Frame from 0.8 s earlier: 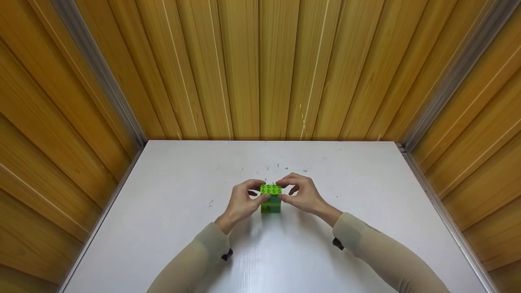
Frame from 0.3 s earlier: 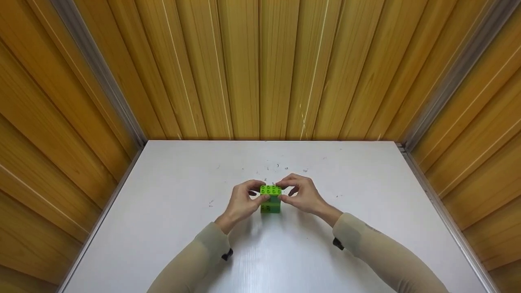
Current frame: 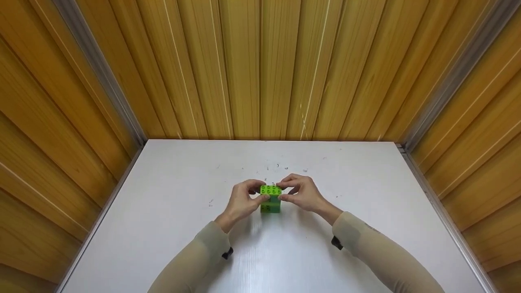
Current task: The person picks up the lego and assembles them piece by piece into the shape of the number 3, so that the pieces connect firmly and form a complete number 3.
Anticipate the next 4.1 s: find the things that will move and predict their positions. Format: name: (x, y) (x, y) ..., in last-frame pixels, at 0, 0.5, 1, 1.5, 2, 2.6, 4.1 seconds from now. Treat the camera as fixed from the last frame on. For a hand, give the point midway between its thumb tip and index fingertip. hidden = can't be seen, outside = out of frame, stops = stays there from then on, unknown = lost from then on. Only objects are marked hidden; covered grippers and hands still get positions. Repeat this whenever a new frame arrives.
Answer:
green lego number 3 assembly: (271, 199) (271, 199) (271, 199) (271, 199) (271, 199) (276, 198) (282, 189)
left hand: (273, 193) (272, 192) (273, 193) (268, 193) (267, 196) (270, 190) (278, 183)
right hand: (281, 193) (281, 193) (281, 193) (284, 195) (285, 199) (287, 192) (292, 183)

